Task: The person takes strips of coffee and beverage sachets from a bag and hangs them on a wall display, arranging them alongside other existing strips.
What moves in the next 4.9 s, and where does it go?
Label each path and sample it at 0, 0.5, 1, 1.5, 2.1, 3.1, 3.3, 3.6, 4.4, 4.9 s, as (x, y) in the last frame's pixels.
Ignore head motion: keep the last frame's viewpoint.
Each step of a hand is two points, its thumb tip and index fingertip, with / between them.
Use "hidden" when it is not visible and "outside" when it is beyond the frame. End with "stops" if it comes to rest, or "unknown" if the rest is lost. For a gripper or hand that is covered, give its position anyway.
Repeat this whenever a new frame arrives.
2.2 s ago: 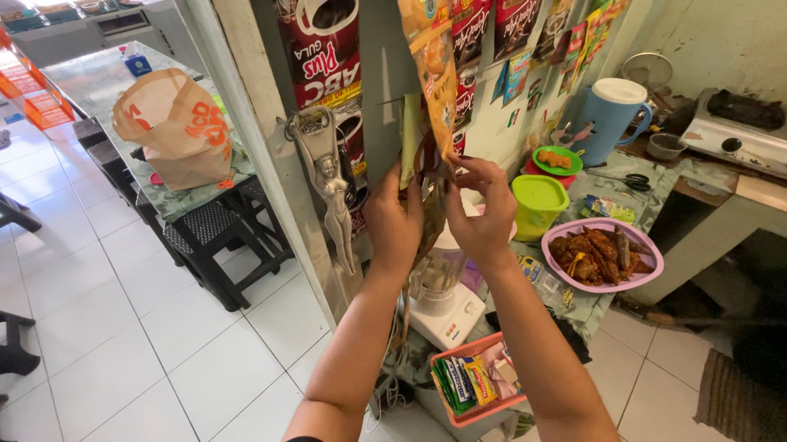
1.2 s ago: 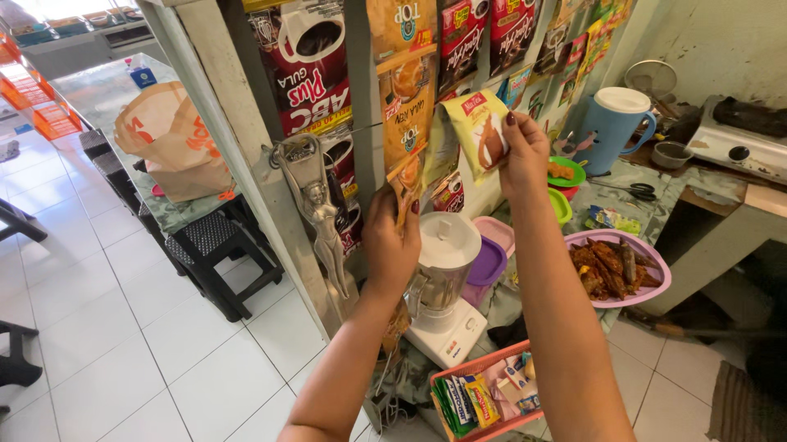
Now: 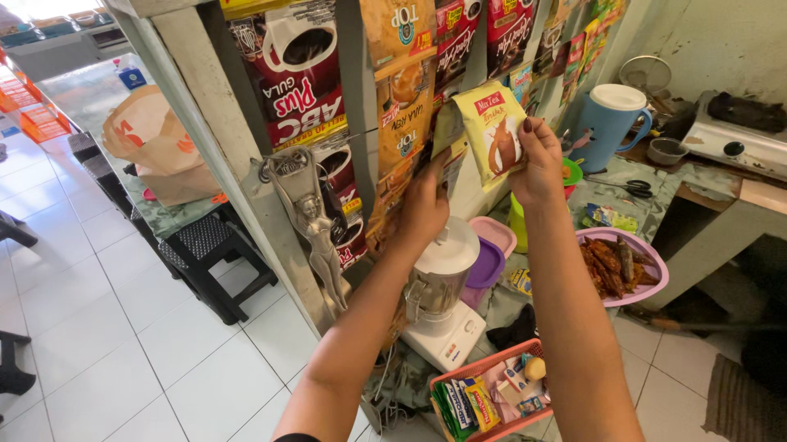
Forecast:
yellow Max Tea sachet strip: (483, 135) (464, 144) (457, 142) (440, 158) stops
orange TOP coffee sachet strip: (403, 133) (403, 133) (403, 133) (403, 133) (443, 182) (497, 80) (455, 72) (443, 85) (427, 75) (419, 97)
left hand: (436, 188)/(446, 148) (447, 201)/(444, 164) (437, 253)/(444, 228) (391, 228)/(388, 194) (437, 264)/(414, 206) (426, 144)/(430, 118) (447, 158)/(432, 127) (462, 165)/(427, 126) (446, 164)/(409, 125) (426, 157)/(408, 138)
right hand: (528, 124)/(521, 126) (486, 149)/(480, 154) (477, 150)/(484, 129) (490, 167)/(506, 142) (439, 322)/(440, 297) (561, 86)/(590, 45) (480, 77)/(501, 45) (462, 100)/(474, 56) (435, 98)/(448, 68) (435, 132)/(432, 106)

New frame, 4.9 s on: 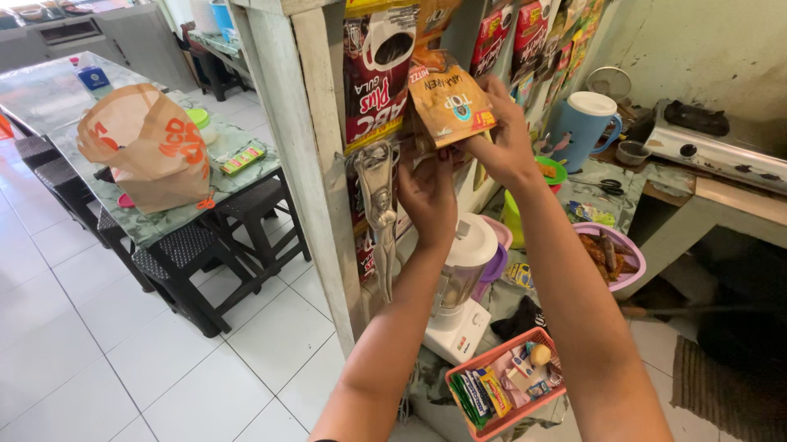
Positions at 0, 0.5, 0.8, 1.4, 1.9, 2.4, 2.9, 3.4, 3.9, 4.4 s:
orange TOP coffee sachet strip: (445, 101) (453, 110) (451, 101) (452, 97) (446, 99) (436, 129) (435, 147) (447, 143) (458, 151) (435, 171)
left hand: (442, 160)/(422, 141) (429, 180)/(425, 172) (422, 211)/(414, 203) (442, 231)/(439, 226) (462, 221)/(448, 192) (461, 233)/(450, 200) (443, 280)/(445, 257) (409, 303)/(411, 299) (426, 305)/(427, 303) (431, 305)/(435, 303)
right hand: (459, 136)/(455, 109) (475, 127)/(479, 99) (476, 141)/(489, 102) (475, 104)/(486, 80) (466, 123)/(474, 95) (466, 136)/(452, 118) (443, 162)/(474, 141) (431, 171)/(463, 161) (445, 191)/(478, 190) (427, 232)/(454, 233)

